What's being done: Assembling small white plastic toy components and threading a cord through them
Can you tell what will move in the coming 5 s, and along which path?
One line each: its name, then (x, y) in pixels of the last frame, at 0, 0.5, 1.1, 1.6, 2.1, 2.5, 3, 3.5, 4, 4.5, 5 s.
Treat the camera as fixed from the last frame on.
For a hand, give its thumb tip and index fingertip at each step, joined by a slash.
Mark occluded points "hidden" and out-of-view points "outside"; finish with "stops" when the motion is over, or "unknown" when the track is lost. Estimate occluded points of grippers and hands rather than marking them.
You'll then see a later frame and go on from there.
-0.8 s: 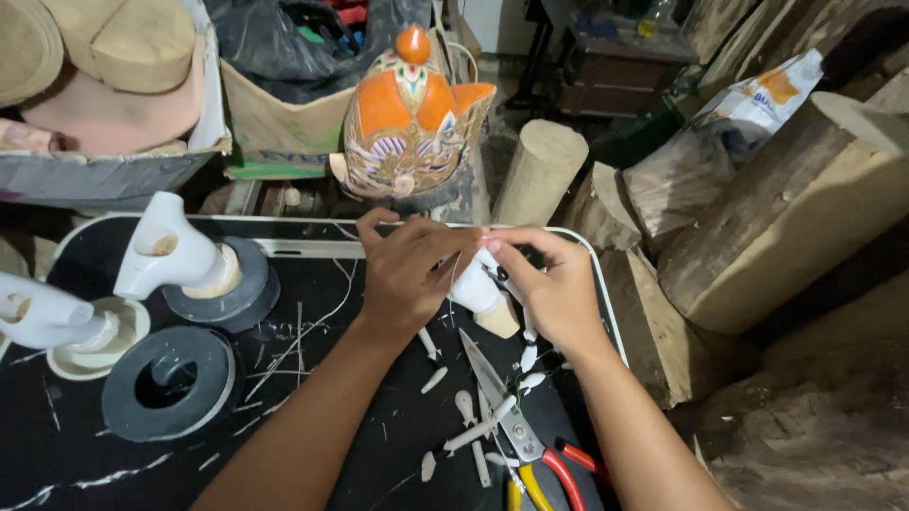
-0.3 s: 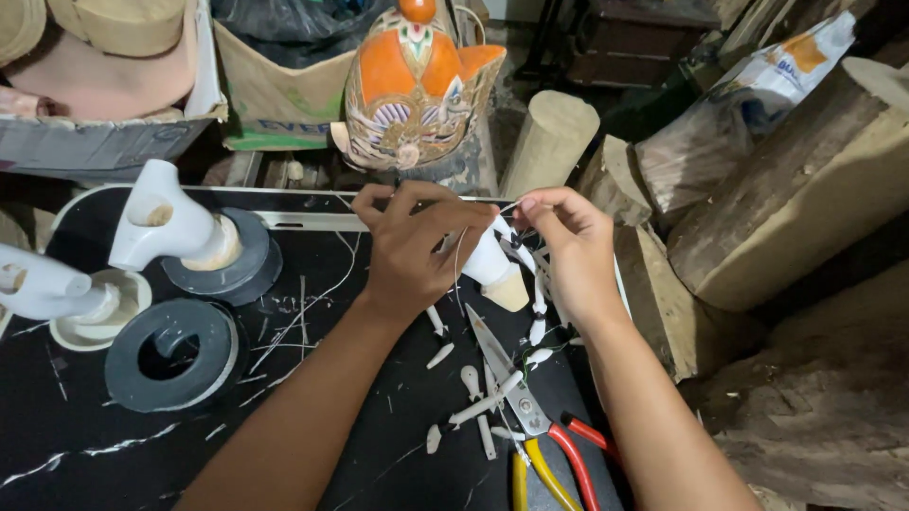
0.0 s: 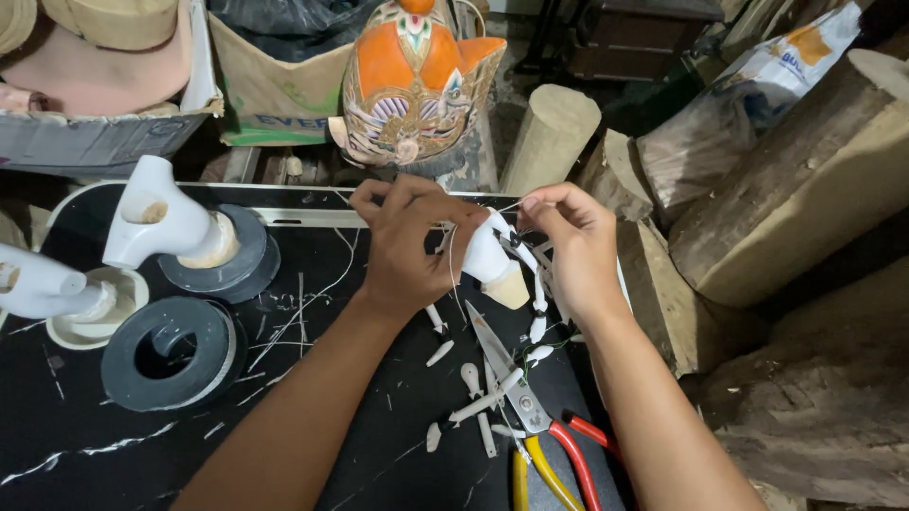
white toy torso with corded arms: (491, 258) (492, 255) (492, 220) (505, 213) (499, 208) (489, 198) (488, 192) (491, 196) (487, 204) stops
left hand: (481, 210)/(477, 218) (467, 228)/(478, 222) (441, 200)/(443, 155) (452, 206)/(442, 160) (472, 225)/(457, 174) (458, 212)/(453, 165) (455, 215)/(453, 163) (464, 216)/(461, 157) (469, 228)/(463, 156) (472, 221)/(463, 157) (437, 239)/(453, 156)
right hand: (529, 202)/(522, 200) (495, 237)/(497, 199) (509, 224)/(511, 190) (530, 220)/(526, 179) (520, 223)/(518, 177) (509, 217)/(517, 170) (506, 209)/(520, 160) (512, 206)/(525, 168) (516, 225)/(524, 177) (557, 211)/(554, 167) (578, 229)/(570, 196)

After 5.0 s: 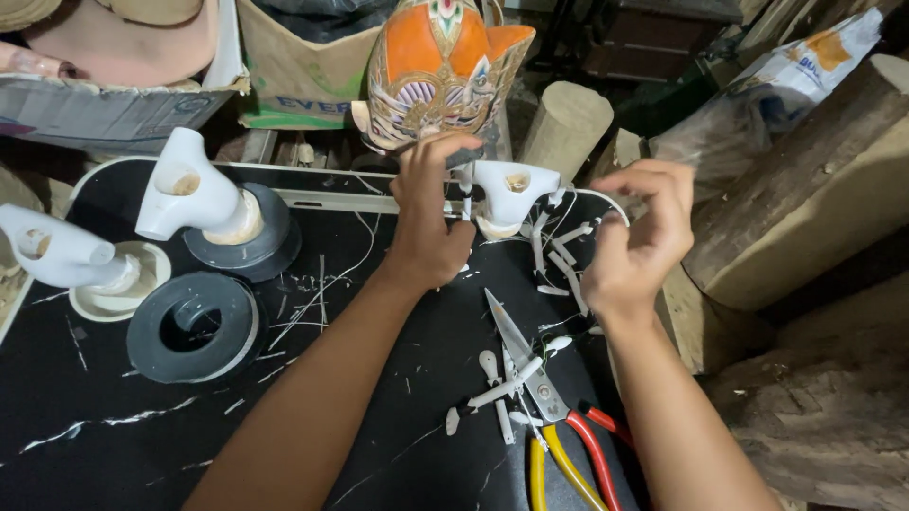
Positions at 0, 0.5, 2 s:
left hand: (459, 227)/(480, 143) (457, 227)/(481, 156) (337, 169)/(305, 98)
right hand: (603, 220)/(598, 186) (484, 273)/(485, 281) (466, 314)/(498, 322)

